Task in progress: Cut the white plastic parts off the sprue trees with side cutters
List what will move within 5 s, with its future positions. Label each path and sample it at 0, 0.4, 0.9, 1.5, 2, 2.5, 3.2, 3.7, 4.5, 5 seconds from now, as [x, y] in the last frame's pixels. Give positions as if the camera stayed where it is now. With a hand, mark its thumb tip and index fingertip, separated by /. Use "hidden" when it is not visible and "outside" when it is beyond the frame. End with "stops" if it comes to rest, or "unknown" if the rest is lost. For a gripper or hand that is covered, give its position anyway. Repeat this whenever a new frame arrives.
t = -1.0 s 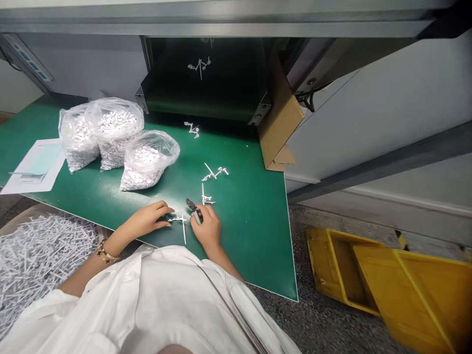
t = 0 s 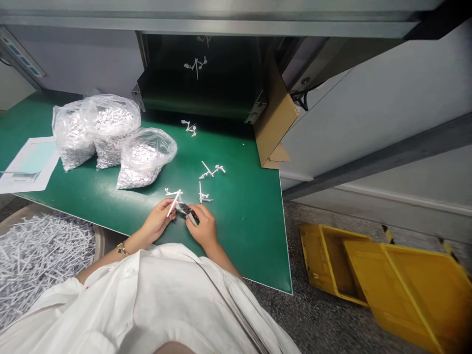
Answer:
black side cutters: [189, 213] [188, 213] [188, 213] [188, 211] [187, 215] [198, 221] [190, 227] [199, 231] [223, 227] [213, 219]
white plastic sprue tree: [175, 199] [172, 198] [177, 196] [168, 189] [167, 188] [165, 186] [206, 181] [201, 191] [202, 186] [118, 210]
white plastic sprue tree: [202, 195] [202, 195] [202, 195] [202, 195] [202, 195] [202, 195] [239, 203] [223, 212] [207, 190] [121, 206]
left hand: [176, 203]/[176, 204] [178, 203]/[177, 205] [177, 206]/[176, 206] [166, 188]/[166, 187] [146, 160]/[139, 150] [187, 202]/[185, 181] [228, 217]/[237, 194] [215, 211]/[215, 211] [207, 190]/[208, 193] [113, 210]/[129, 210]
right hand: [190, 216]/[186, 208] [190, 215]/[185, 207] [191, 217]/[186, 209] [190, 216]/[186, 208] [190, 218]/[184, 211] [197, 221]/[194, 214] [191, 225]/[189, 219] [197, 229]/[196, 220] [219, 223]/[219, 218] [207, 221]/[210, 213]

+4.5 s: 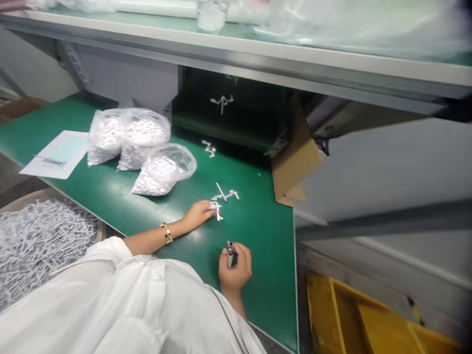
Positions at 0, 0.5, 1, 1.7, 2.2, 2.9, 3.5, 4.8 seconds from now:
black side cutters: [231, 254] [219, 243] [209, 241] [207, 239] [210, 237] [207, 231] [204, 238] [205, 237]
white plastic sprue tree: [214, 206] [131, 212] hidden hidden hidden hidden hidden hidden
white plastic sprue tree: [218, 211] [136, 209] hidden hidden hidden hidden hidden hidden
white plastic sprue tree: [225, 195] [225, 195] [225, 195] [225, 195] [220, 202] [200, 204] [205, 216] [220, 223]
left hand: [219, 211]/[218, 214] [128, 211]/[140, 214] [22, 231]/[22, 232] [182, 216]/[189, 213] [212, 205]/[213, 203] [194, 217]/[196, 214] [195, 225]/[199, 222] [196, 228]/[198, 226]
right hand: [227, 249]/[227, 243] [213, 243]/[217, 235] [205, 244]/[208, 235] [207, 242]/[204, 233] [211, 240]/[209, 231] [208, 238]/[207, 229] [205, 241]/[203, 230] [209, 242]/[205, 234]

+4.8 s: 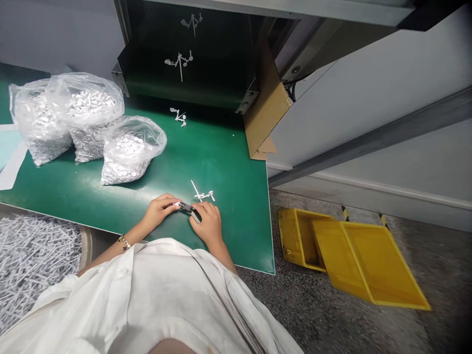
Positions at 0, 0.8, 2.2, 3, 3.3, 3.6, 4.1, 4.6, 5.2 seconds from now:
black side cutters: [190, 210] [190, 212] [209, 216] [216, 214] [230, 215] [223, 213] [190, 205] stops
white plastic sprue tree: [202, 194] [202, 194] [202, 194] [202, 194] [211, 194] [192, 181] [177, 188] [176, 191] [177, 192]
left hand: [179, 205]/[182, 202] [180, 208]/[182, 203] [89, 146]/[83, 136] [170, 169]/[172, 162] [215, 195]/[210, 193] [196, 192]/[197, 191] [175, 191]/[175, 189] [182, 196]/[181, 196] [181, 198]/[180, 198]
right hand: [195, 214]/[190, 208] [194, 215]/[188, 207] [206, 218]/[203, 210] [216, 218]/[212, 213] [229, 221]/[218, 217] [220, 218]/[214, 214] [192, 209]/[198, 205] stops

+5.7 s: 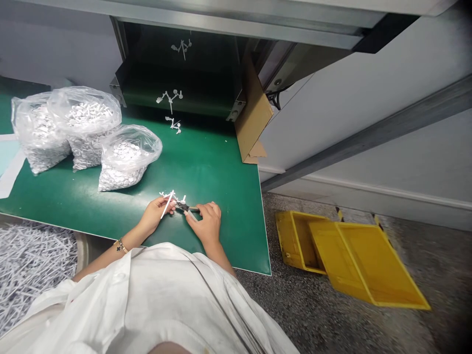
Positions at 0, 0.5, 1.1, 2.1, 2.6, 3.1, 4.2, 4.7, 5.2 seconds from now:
black side cutters: [186, 208] [189, 207] [189, 208] [209, 201] [182, 207] [183, 207] [181, 201] [192, 202] [185, 203]
white plastic sprue tree: [171, 200] [173, 208] [193, 198] [184, 196] [186, 203] [187, 204] hidden hidden [190, 206]
left hand: [176, 202]/[175, 203] [172, 203]/[172, 203] [123, 158]/[125, 151] [177, 195]/[179, 192] [172, 202]/[175, 200] [173, 202]/[176, 199] unknown
right hand: [187, 211]/[194, 210] [187, 211]/[193, 211] [188, 211]/[194, 210] [205, 204]/[211, 201] [186, 211]/[191, 206] [187, 211]/[191, 206] [180, 211]/[192, 199] stops

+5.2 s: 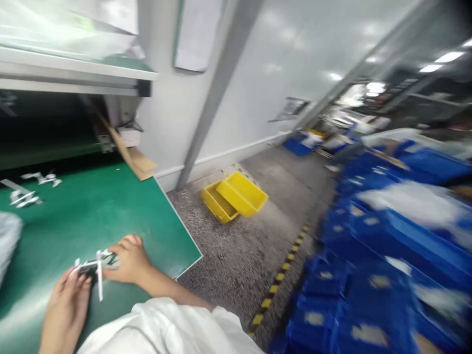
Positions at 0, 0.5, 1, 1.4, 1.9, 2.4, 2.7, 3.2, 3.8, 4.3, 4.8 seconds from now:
white plastic sprue tree: [99, 265] [97, 269] [97, 271] [97, 271] [99, 271] [97, 272] [97, 271] [93, 271] [87, 280] [93, 277] [90, 282]
left hand: [79, 268]/[80, 267] [74, 276]/[79, 271] [75, 277]/[81, 271] [75, 279]/[79, 273] [75, 278]/[81, 272] [74, 279]/[78, 274] [74, 280]/[78, 276] [68, 279]/[73, 274] [67, 279]/[72, 273] [72, 278]/[75, 275] [72, 279]/[76, 275]
right hand: [96, 278]/[107, 253] [103, 270]/[106, 259] [102, 271]/[106, 260] [101, 270]/[105, 258] [101, 271]/[105, 259] [102, 271]/[104, 257] [103, 271]/[104, 255] [102, 272]/[103, 257] [103, 270]/[105, 257] [103, 270]/[104, 259] [103, 271]/[105, 263]

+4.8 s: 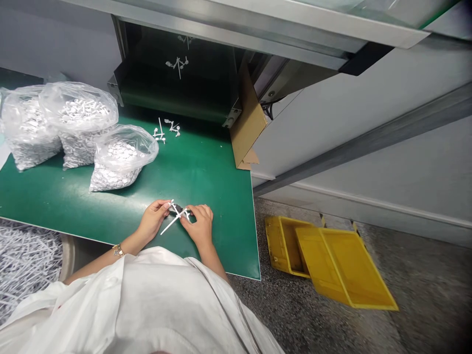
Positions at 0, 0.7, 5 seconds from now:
left hand: [169, 204]/[169, 203] [169, 202]/[169, 202] outside

